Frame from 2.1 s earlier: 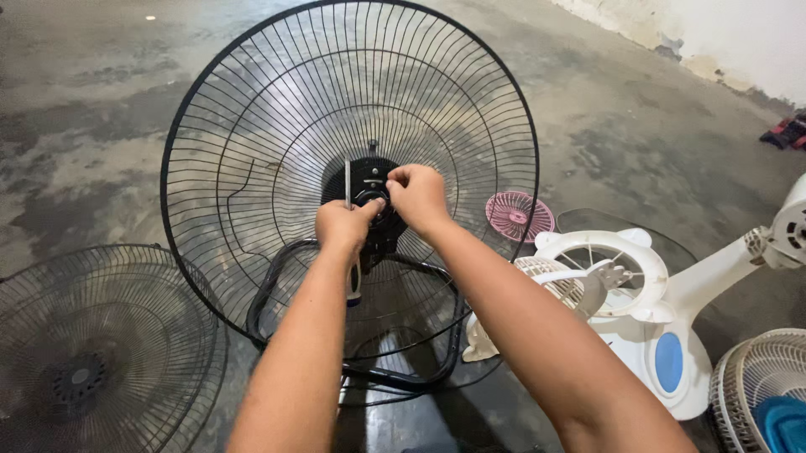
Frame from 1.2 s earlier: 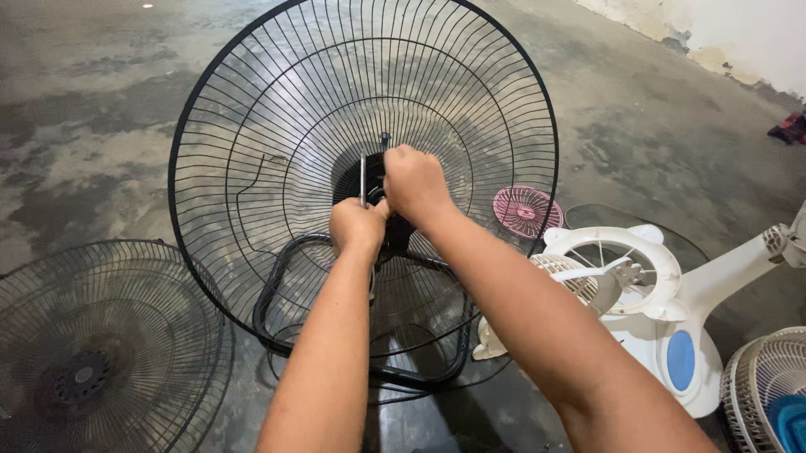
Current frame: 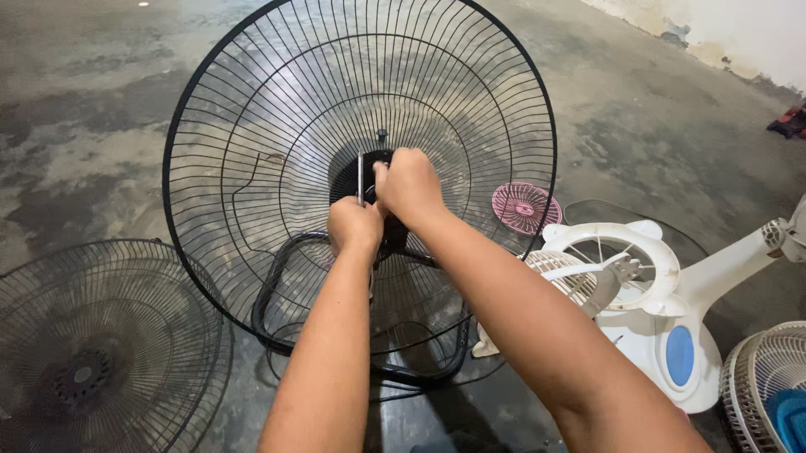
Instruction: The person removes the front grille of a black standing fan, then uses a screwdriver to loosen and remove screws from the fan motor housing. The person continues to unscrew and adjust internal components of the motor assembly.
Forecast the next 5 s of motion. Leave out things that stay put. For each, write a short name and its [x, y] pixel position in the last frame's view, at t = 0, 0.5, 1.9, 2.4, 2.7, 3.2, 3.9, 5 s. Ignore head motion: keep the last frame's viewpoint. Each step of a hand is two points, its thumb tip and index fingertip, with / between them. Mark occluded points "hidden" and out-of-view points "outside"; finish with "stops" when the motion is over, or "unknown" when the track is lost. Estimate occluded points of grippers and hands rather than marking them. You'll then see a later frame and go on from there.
left hand: [378, 201]/[373, 215] [374, 200]/[371, 214] [376, 204]/[372, 218] [374, 205]/[371, 217] [374, 206]/[376, 214] [381, 199]/[379, 210] [389, 195]/[387, 216] [382, 183]/[377, 213]
right hand: [380, 168]/[398, 170] [386, 166]/[389, 164] [375, 169]/[394, 175] [384, 168]/[386, 168] [388, 166]/[396, 164] [388, 167]/[388, 165] [386, 182]/[389, 177] [401, 194]/[403, 186]

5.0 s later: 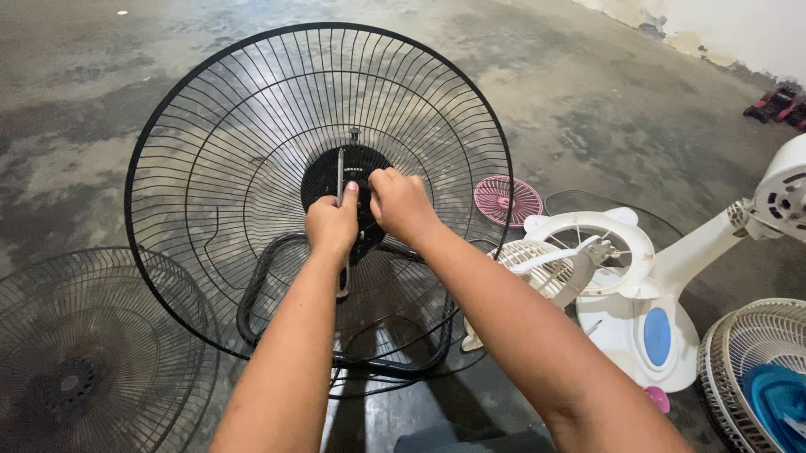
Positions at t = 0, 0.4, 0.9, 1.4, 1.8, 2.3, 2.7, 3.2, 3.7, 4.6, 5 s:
large blue-and-white-handled screwdriver: [341, 221] [360, 219] [485, 256] [588, 294] [624, 315] [623, 325] [646, 328] [681, 364] [668, 368] [684, 398] [684, 398]
small metal screw: hidden hidden hidden hidden [650, 353] [627, 363] hidden hidden hidden hidden hidden
left hand: [354, 184]/[351, 213] [367, 180]/[342, 202] [482, 217]/[471, 223] [594, 263]/[590, 264] [622, 299]/[619, 300] [620, 313]/[618, 316] [641, 315]/[635, 312] [641, 358]/[647, 331] [649, 357]/[662, 335] [619, 309]/[622, 266] [564, 270]/[558, 228]
right hand: [372, 194]/[374, 187] [398, 200]/[405, 192] [526, 217]/[535, 220] [638, 300]/[641, 298] [641, 356]/[641, 351] [633, 371]/[627, 363] [617, 352]/[622, 320] [663, 373]/[680, 352] [654, 380]/[668, 357] [624, 299]/[652, 278] [561, 260]/[585, 232]

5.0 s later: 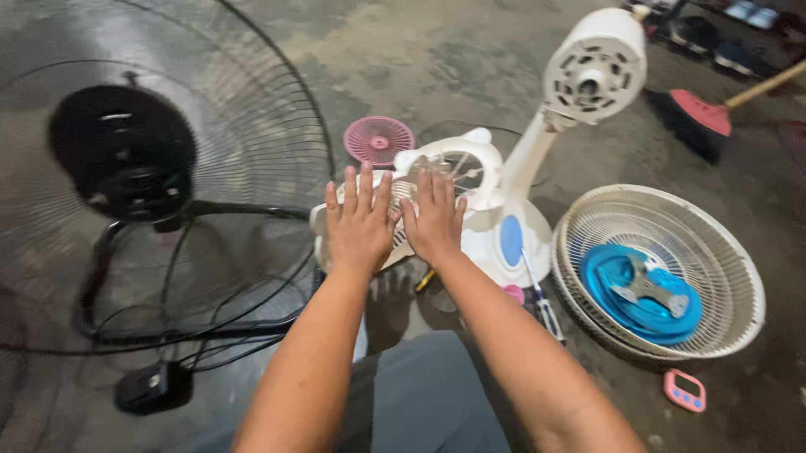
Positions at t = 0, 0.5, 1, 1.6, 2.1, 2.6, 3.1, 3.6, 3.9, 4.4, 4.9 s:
black wire fan grille with open ring hub: [132, 157] [132, 157] [132, 157] [132, 157] [144, 146] [96, 131] outside outside outside outside outside
left hand: [399, 213]/[386, 171] [253, 231]/[221, 187] [82, 281]/[3, 245] outside outside outside outside outside outside outside outside
right hand: [404, 204]/[424, 172] [306, 199]/[318, 166] [280, 192]/[311, 155] [216, 214]/[236, 176] [199, 207]/[214, 162] [135, 198]/[146, 146] outside outside outside outside [41, 391]/[33, 385]

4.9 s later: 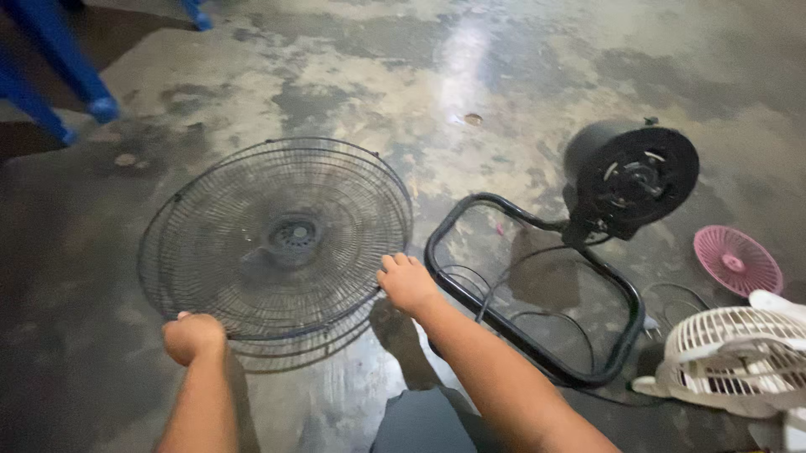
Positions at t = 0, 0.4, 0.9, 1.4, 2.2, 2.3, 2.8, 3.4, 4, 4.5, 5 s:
black fan motor on tubular stand: [633, 179] [633, 179] [633, 179] [633, 179] [616, 200] [613, 199] [676, 290] stops
left hand: [186, 316]/[183, 330] [228, 317]/[174, 324] [397, 248]/[381, 212] [525, 231]/[512, 188] [554, 229]/[539, 221] [554, 236]/[540, 221] [646, 268]/[638, 201] outside outside outside outside
right hand: [391, 290]/[387, 281] [406, 278]/[406, 267] [498, 258]/[511, 230] [595, 221]/[673, 202] [598, 241]/[674, 216] [596, 243]/[674, 219] [664, 284]/[720, 253] outside outside outside outside

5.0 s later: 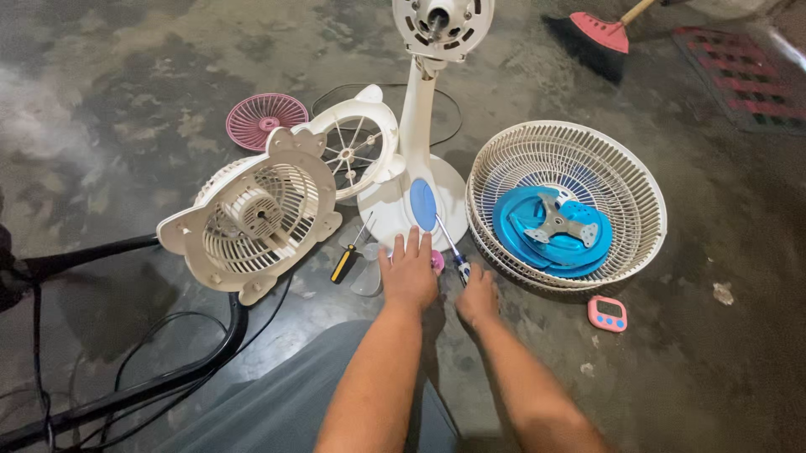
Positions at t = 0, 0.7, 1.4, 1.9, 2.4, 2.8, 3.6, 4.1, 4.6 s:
black fan motor on tubular stand: [13, 267] [13, 267] [13, 267] outside outside outside outside outside outside
large blue-and-white-handled screwdriver: [461, 264] [386, 209] [139, 240] [4, 265] outside outside outside outside outside
left hand: [436, 271]/[425, 233] [348, 230]/[320, 189] [20, 267]/outside outside outside outside outside outside outside
right hand: [465, 293]/[474, 265] [389, 232]/[401, 209] [158, 265]/[175, 232] [35, 290]/[61, 256] [15, 290]/[42, 252] outside/[14, 247] outside outside outside

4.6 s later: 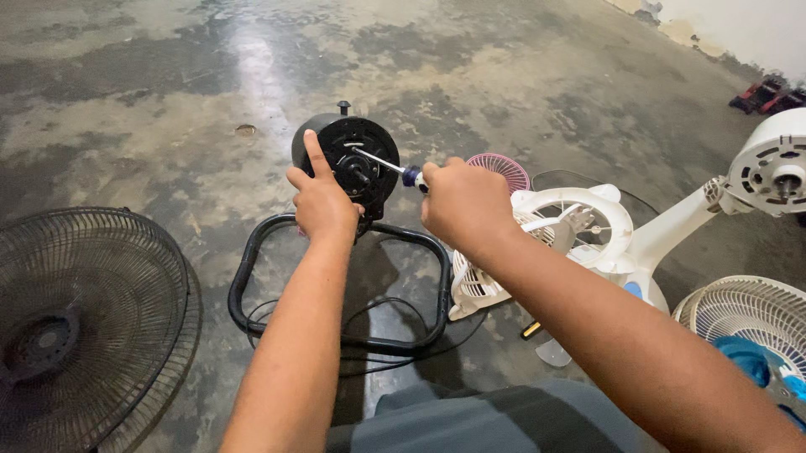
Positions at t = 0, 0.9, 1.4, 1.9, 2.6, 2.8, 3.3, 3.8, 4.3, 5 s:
large blue-and-white-handled screwdriver: [412, 176] [406, 162] [491, 176] [604, 234] [650, 327] [648, 342] [654, 345] stops
small yellow-and-black screwdriver: [534, 328] [534, 328] [534, 328] [534, 328] [534, 328] [534, 328] [534, 328] [534, 328] [544, 286] [513, 233]
left hand: [358, 214]/[303, 130] [359, 210]/[303, 129] [349, 184]/[313, 116] [529, 230]/[542, 184] [573, 309]/[587, 280] [583, 316]/[598, 289] [547, 311]/[558, 287] [531, 311]/[540, 287] [526, 301]/[530, 280] [506, 244]/[505, 223]
right hand: [432, 201]/[435, 185] [427, 181]/[420, 162] [489, 202]/[493, 172] [576, 252]/[598, 239] [624, 340]/[645, 335] [623, 353]/[640, 350] [585, 310]/[588, 302] [557, 295]/[548, 291] [560, 284]/[557, 281] [522, 209]/[520, 200]

